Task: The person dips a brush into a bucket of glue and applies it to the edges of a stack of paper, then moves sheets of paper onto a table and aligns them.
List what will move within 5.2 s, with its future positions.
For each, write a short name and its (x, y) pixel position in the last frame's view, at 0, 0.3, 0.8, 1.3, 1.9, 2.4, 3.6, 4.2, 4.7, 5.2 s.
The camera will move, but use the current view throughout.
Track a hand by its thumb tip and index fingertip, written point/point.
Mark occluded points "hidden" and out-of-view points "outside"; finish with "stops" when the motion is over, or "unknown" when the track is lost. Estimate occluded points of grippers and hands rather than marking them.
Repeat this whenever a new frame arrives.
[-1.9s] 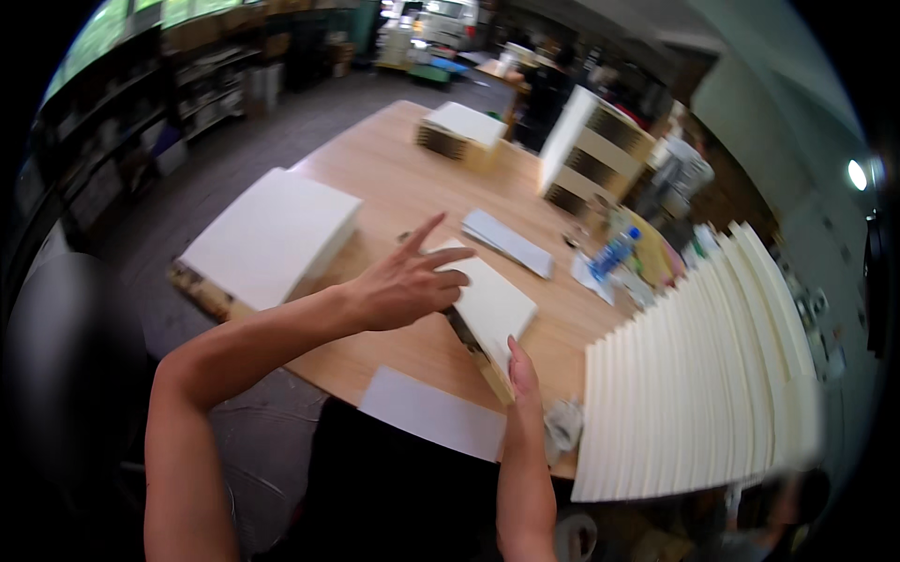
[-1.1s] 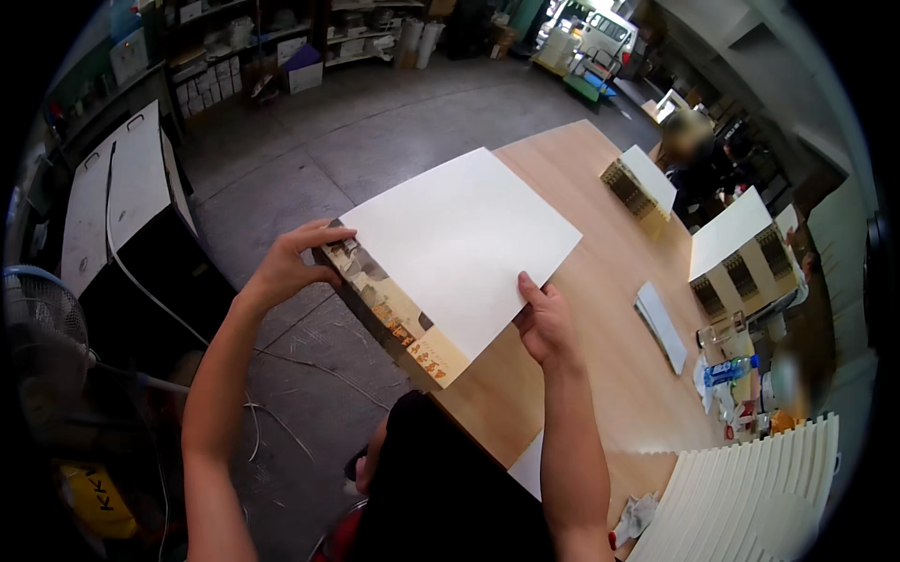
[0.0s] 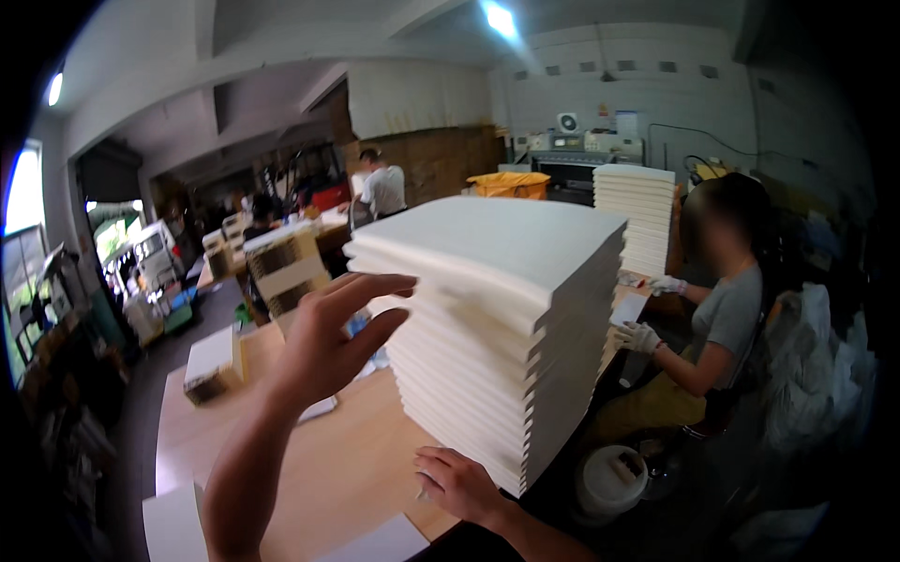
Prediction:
thick white paper block: (492, 239) (529, 241) (529, 220) (342, 309) (331, 494) stops
printed spine strip with white back: (377, 544) (377, 544) (377, 544) (377, 544) (377, 544) (377, 544) (377, 544) (377, 544) (377, 544) (402, 556)
left hand: (400, 325)/(405, 290) (485, 295)/(495, 238) (481, 242)/(476, 213) (225, 299)/(223, 279) (289, 519)/(300, 523) (297, 531)/(306, 536) outside outside outside outside/(354, 536)
right hand: (423, 481)/(422, 466) (422, 425)/(453, 374) (427, 400)/(478, 373) (516, 314)/(410, 335) (408, 486)/(394, 484) (405, 500)/(402, 492) (401, 506)/(396, 497) (402, 506)/(397, 497) (407, 497)/(404, 492) (448, 515)/(442, 493)

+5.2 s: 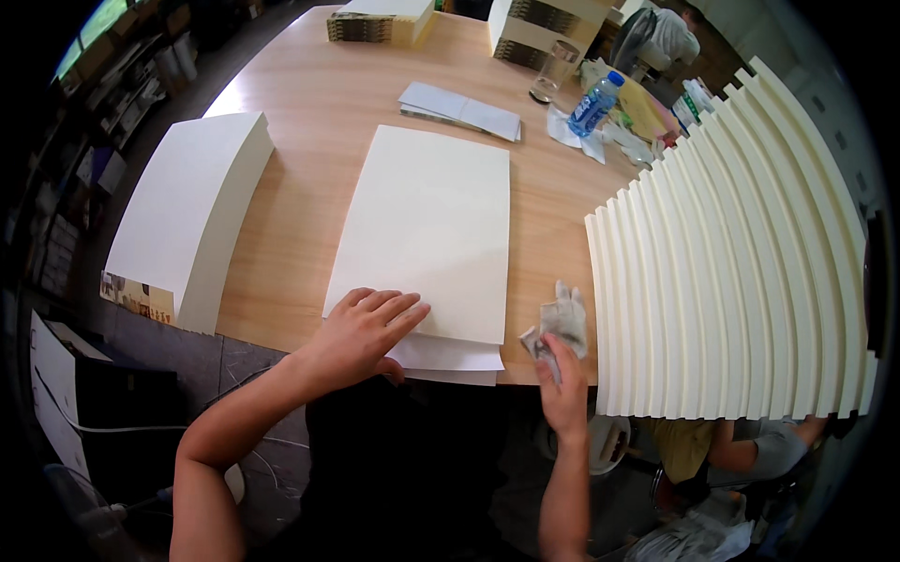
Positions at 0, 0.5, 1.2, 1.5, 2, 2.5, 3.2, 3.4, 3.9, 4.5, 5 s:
thick white paper block: (429, 232) (429, 232) (429, 232) (429, 232) (429, 232) (429, 232) (429, 232) (429, 232) (429, 232) (439, 186) (164, 204)
printed spine strip with white back: (436, 354) (424, 355) (424, 321) (427, 323) (422, 322) (420, 323) (420, 323) (420, 323) (420, 323) (426, 236) (166, 292)
white work glove with red cuff: (560, 327) (561, 317) (561, 317) (561, 317) (547, 331) (490, 313) (418, 319) (380, 311) (555, 322) (565, 322) (565, 322)
left hand: (395, 372)/(425, 305) (347, 355)/(382, 300) (384, 309)/(363, 298) (383, 309)/(360, 299) (400, 301)/(474, 320) (398, 304)/(463, 315) (433, 292)/(478, 320) (424, 291)/(476, 318) (387, 335)/(427, 313) (375, 210)/(377, 201) (138, 296)/(123, 264)
right hand: (534, 364)/(548, 335) (489, 374)/(494, 327) (477, 324)/(498, 324) (479, 323)/(499, 324) (516, 306)/(524, 295) (494, 349)/(493, 337) (386, 347)/(384, 337) (358, 342)/(362, 338) (558, 318)/(558, 310) (486, 213)/(462, 221) (225, 172)/(230, 165)

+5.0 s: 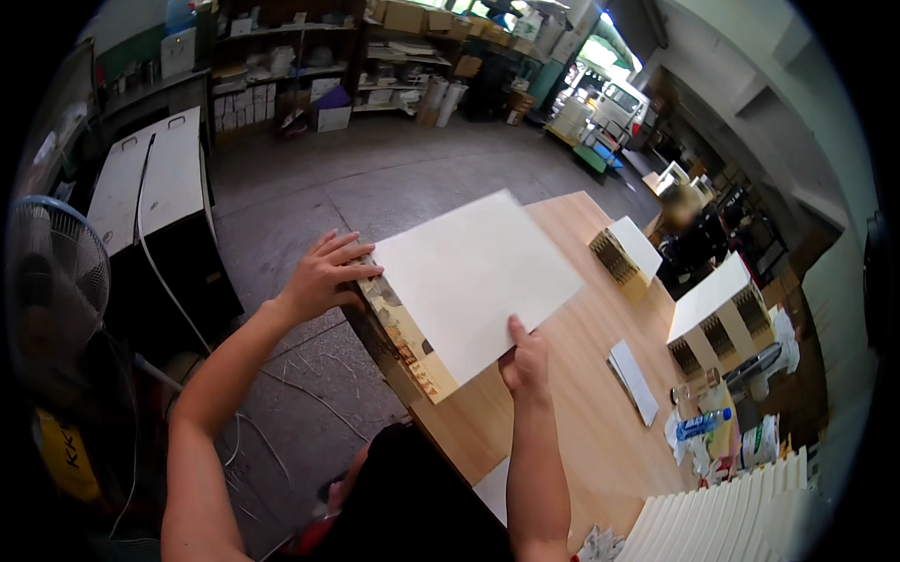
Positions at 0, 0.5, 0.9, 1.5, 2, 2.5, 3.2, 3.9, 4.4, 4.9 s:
thick white paper block: (468, 288) (448, 291) (476, 290) stops
thick white paper block: hidden hidden (783, 536) (769, 552) hidden (766, 484) (568, 450) (564, 446) (574, 455) (575, 456)
printed spine strip with white back: (402, 337) (385, 327) (402, 320) stops
left hand: (360, 299)/(382, 269) (344, 296)/(363, 256) (508, 260)/(519, 234) unknown
right hand: (517, 314)/(513, 305) (511, 327)/(500, 329) (593, 529)/(604, 526) outside unknown

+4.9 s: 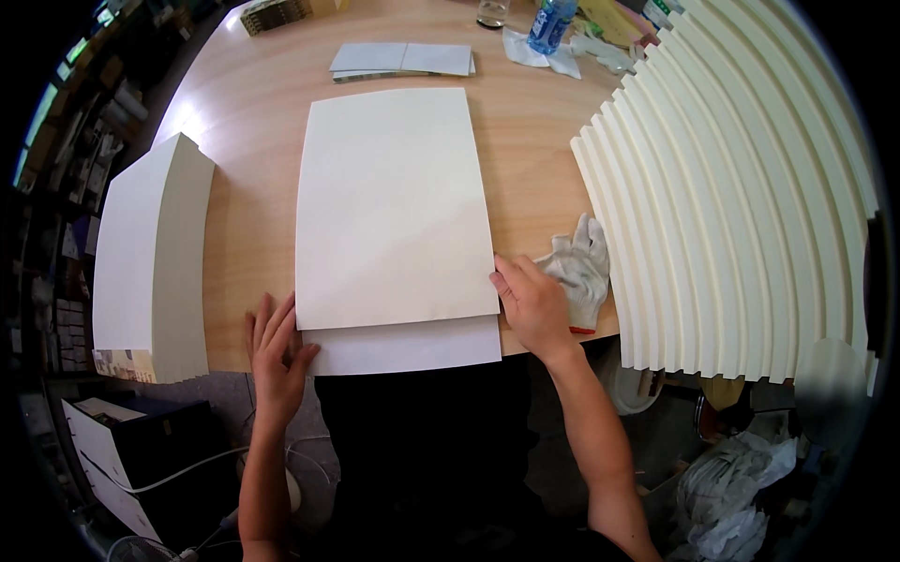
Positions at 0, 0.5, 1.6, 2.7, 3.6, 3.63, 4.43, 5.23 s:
thick white paper block: (394, 207) (383, 194) (383, 194) (383, 194) (383, 194) (383, 194) (407, 141) (119, 290)
printed spine strip with white back: (405, 346) (405, 346) (414, 306) (399, 306) (399, 306) (399, 306) (414, 197) (161, 338)
white work glove with red cuff: (578, 274) (578, 274) (578, 274) (475, 277) (548, 282) (577, 274) (588, 283) (588, 283)
left hand: (310, 349)/(300, 304) (338, 350)/(314, 289) (362, 304)/(336, 301) (384, 294)/(455, 292) (381, 290)/(467, 286) (379, 291)/(468, 283) (346, 197)/(347, 188) (137, 361)/(107, 336)
right hand: (492, 276)/(494, 259) (518, 268)/(507, 258) (474, 288)/(494, 288) (458, 332)/(447, 317) (503, 318)/(500, 308) (535, 304)/(533, 294) (498, 163)/(477, 188) (160, 217)/(171, 213)

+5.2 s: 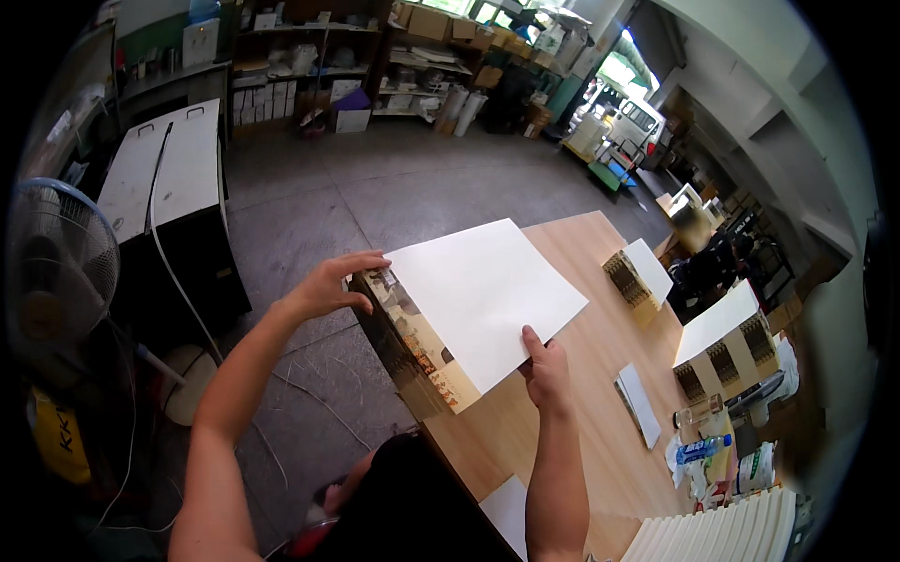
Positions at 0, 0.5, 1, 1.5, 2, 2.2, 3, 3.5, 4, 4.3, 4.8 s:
thick white paper block: (471, 306) (470, 297) (489, 295) stops
thick white paper block: hidden hidden hidden hidden hidden hidden (610, 483) (577, 468) (574, 467) (582, 476) (583, 478)
printed spine strip with white back: (411, 340) (407, 329) (408, 320) stops
left hand: (371, 307)/(387, 261) (375, 286)/(380, 248) (731, 504)/(755, 500) unknown
right hand: (527, 327)/(520, 325) (566, 409)/(569, 400) (569, 552)/(576, 545) outside unknown

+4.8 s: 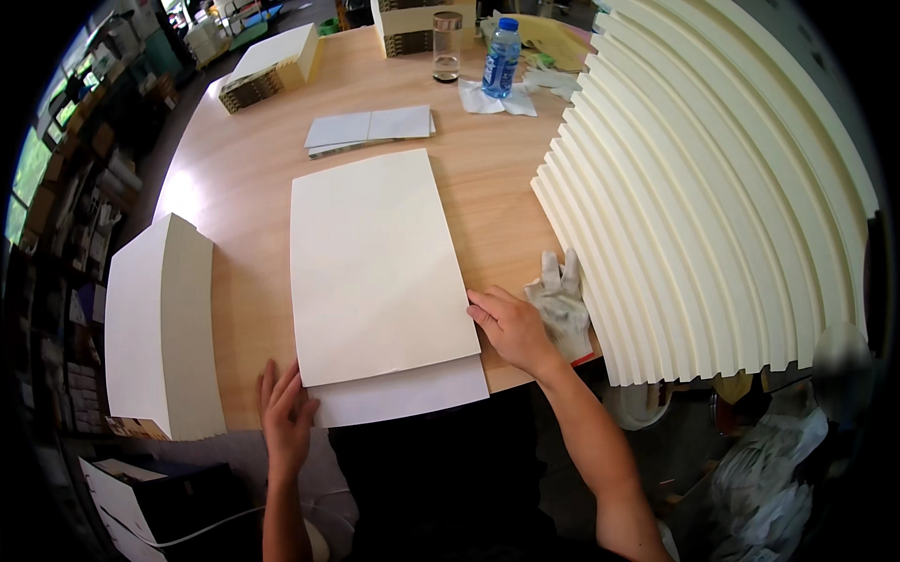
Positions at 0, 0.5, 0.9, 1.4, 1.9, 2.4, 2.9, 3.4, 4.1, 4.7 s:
printed spine strip with white back: (399, 392) (399, 392) (399, 392) (399, 392) (399, 392) (412, 389) (397, 385) (400, 357) (398, 355) (411, 355)
white work glove with red cuff: (561, 305) (561, 305) (561, 305) (561, 305) (561, 305) (561, 305) (561, 305) (561, 305) (533, 313) (380, 363)
left hand: (312, 405)/(304, 370) (312, 402)/(304, 368) (314, 400)/(304, 367) (320, 401)/(308, 368) (397, 418)/(394, 353) (352, 408)/(367, 348) (339, 400)/(331, 379) (355, 358)/(332, 356) (367, 347)/(445, 329) (396, 335)/(452, 329)
right hand: (470, 311)/(470, 296) (469, 310)/(468, 296) (469, 309)/(470, 299) (475, 334)/(493, 341) (515, 326)/(511, 330) (467, 401)/(466, 336) (467, 395)/(461, 352) (452, 333)/(471, 329) (544, 312)/(540, 296) (380, 389)/(380, 384)

